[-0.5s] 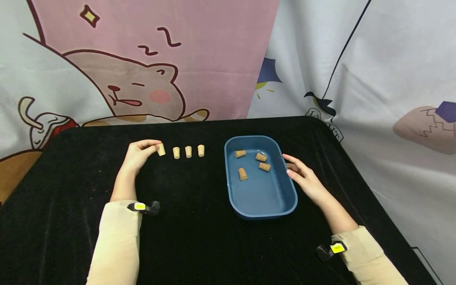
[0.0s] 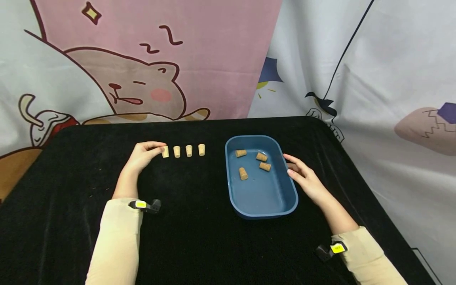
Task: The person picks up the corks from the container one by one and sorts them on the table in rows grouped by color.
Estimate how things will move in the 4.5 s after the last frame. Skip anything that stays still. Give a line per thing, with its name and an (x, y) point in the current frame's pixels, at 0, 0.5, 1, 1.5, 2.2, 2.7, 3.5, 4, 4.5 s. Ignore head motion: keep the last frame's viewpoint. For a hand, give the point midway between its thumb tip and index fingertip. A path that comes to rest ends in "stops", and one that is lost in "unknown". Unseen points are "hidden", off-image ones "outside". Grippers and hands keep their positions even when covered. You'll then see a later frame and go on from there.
left hand: (168, 147) (170, 149) (170, 149) (169, 144) (190, 131) (225, 146) (252, 166) (252, 171) (249, 175)

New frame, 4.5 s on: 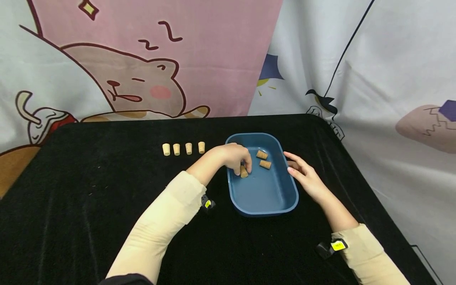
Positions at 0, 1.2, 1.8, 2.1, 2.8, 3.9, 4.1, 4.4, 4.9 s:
brown cork: (244, 172) (251, 162) (243, 145) (227, 140) (203, 146) (201, 161) stops
left hand: (249, 173) (259, 162) (249, 145) (232, 139) (207, 146) (205, 159) stops

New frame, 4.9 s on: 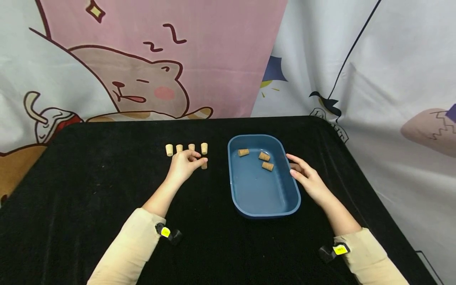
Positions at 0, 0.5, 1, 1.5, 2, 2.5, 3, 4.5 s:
brown cork: (268, 166) (268, 166) (268, 166) (268, 166) (268, 166) (270, 167) (272, 169) (265, 154)
left hand: (208, 158) (222, 154) (260, 157) (275, 162) (278, 166) (277, 169) (278, 168) (272, 154)

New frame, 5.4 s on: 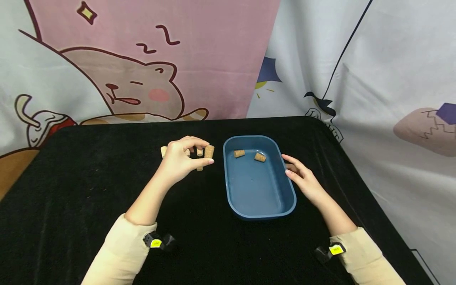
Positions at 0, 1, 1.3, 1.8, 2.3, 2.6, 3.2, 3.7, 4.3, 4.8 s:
brown cork: (209, 152) (187, 158) (186, 160) (187, 164) stops
left hand: (216, 154) (194, 161) (193, 163) (194, 167) (194, 166) (195, 162) (213, 154) (245, 157) (264, 152) (268, 151)

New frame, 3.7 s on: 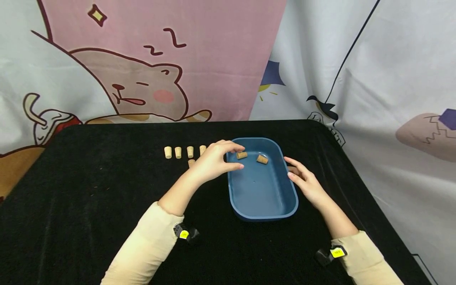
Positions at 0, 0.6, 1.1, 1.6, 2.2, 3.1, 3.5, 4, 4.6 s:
brown cork: (262, 159) (262, 159) (262, 159) (263, 159) (263, 160) (262, 148) (257, 150) (237, 154) (201, 149)
left hand: (249, 158) (267, 154) (270, 153) (269, 157) (268, 159) (267, 150) (261, 150) (239, 155) (202, 150)

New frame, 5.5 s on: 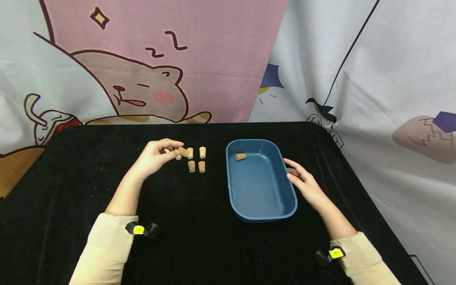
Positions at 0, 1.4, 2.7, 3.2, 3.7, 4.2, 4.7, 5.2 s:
brown cork: (183, 152) (178, 167) stops
left hand: (186, 149) (184, 163) (190, 152) (213, 149) (234, 150) (242, 151) (244, 152) (245, 154)

